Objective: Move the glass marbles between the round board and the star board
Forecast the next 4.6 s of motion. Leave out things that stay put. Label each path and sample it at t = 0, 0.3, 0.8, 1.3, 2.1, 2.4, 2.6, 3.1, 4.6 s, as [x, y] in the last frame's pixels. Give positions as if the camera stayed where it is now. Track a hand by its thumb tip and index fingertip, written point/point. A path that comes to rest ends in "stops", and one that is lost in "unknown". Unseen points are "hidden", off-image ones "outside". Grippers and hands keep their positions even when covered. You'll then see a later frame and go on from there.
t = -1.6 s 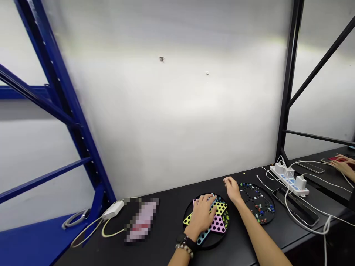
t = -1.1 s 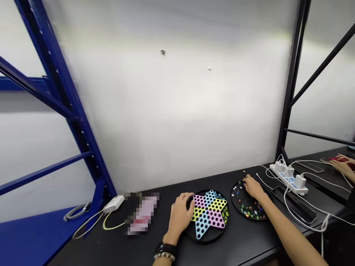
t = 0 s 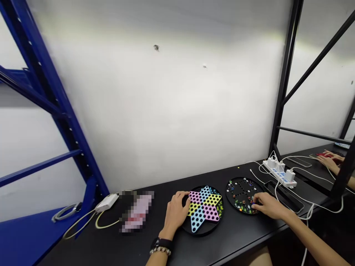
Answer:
handful of dark blue marbles: [254, 182] [260, 187] hidden hidden hidden [262, 188] hidden hidden hidden
right hand: [254, 204]/[255, 204] [258, 183]/[259, 189] [260, 196]/[263, 197] [262, 198]/[264, 199] [262, 198]/[262, 198] [257, 179]/[258, 185] [240, 177]/[243, 183] [230, 177]/[232, 182] [188, 226]/[196, 233]

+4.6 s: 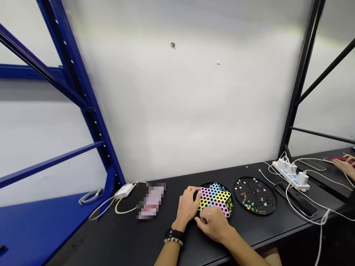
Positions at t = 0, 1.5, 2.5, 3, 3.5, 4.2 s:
right hand: [198, 218]/[206, 225] [243, 193]/[240, 193] [259, 177]/[262, 185] [252, 186]/[256, 188] [254, 175]/[256, 185] [253, 187]/[259, 192]

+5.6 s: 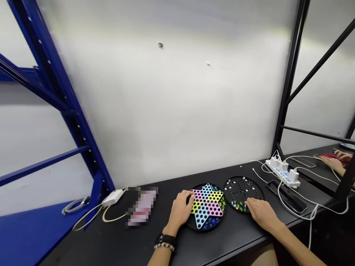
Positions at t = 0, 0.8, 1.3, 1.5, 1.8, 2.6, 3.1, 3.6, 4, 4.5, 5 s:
handful of red marbles: hidden hidden [244, 193] [216, 197] hidden hidden [189, 221] stops
handful of pale glass marbles: hidden hidden hidden hidden hidden hidden hidden hidden hidden [248, 197] [252, 174]
left hand: [193, 195]/[195, 196] [193, 196]/[195, 198] [189, 193]/[192, 194] [183, 191]/[188, 193] [177, 190]/[183, 192] [178, 191]/[184, 193] [180, 191]/[186, 192] stops
right hand: [245, 203]/[251, 210] [246, 205]/[247, 210] [241, 190]/[244, 201] [213, 193]/[216, 206] unknown

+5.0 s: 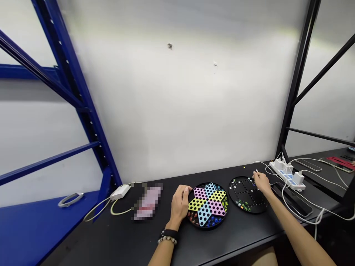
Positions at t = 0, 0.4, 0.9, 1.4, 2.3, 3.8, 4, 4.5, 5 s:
handful of pale glass marbles: [256, 175] hidden hidden hidden [241, 181] hidden hidden hidden [222, 178]
left hand: [186, 188]/[192, 192] [186, 188]/[192, 192] [186, 188]/[191, 192] [186, 188]/[191, 192] [187, 188]/[192, 192] [188, 189]/[193, 193] [188, 188]/[193, 193] [196, 198]/[196, 192] [199, 207]/[198, 193]
right hand: [255, 173]/[253, 179] [246, 180]/[248, 179] [242, 177]/[244, 177] [246, 179]/[246, 181] [239, 174]/[241, 180] [232, 202]/[233, 202] [232, 203]/[234, 202] [231, 200]/[234, 202] [220, 171]/[224, 180]

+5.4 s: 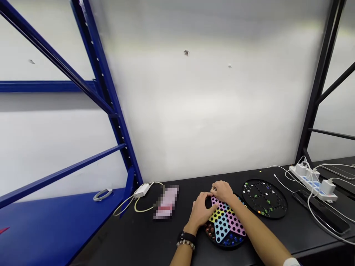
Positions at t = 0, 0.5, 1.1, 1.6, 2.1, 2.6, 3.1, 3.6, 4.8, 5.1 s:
left hand: [215, 203]/[213, 197] [211, 194]/[214, 198] stops
right hand: [213, 189]/[215, 193] [217, 190]/[216, 192] [251, 191]/[250, 188] [258, 202]/[263, 208] [254, 210]/[262, 216] [253, 211]/[263, 218] [263, 177]/[263, 183] [246, 184]/[246, 185] [262, 215]/[258, 218] [266, 219]/[260, 219]

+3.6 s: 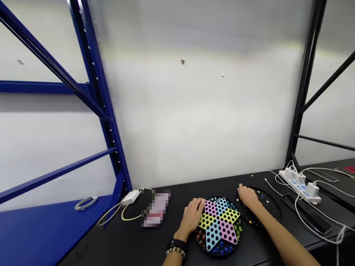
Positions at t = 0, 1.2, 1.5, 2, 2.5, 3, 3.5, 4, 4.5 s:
handful of green marbles: hidden hidden hidden hidden [254, 201] [200, 198] hidden hidden hidden
left hand: [203, 200]/[207, 204] [204, 200]/[207, 202] [204, 200]/[207, 202] [204, 200]/[208, 204] [203, 200]/[207, 204] [185, 196]/[193, 196] stops
right hand: [239, 189]/[239, 190] [253, 220]/[250, 224] [257, 224]/[251, 224] [259, 221]/[254, 221] [248, 192]/[245, 194] [200, 191]/[201, 195] [191, 202]/[193, 208] [194, 209]/[193, 213] [194, 211]/[194, 212]

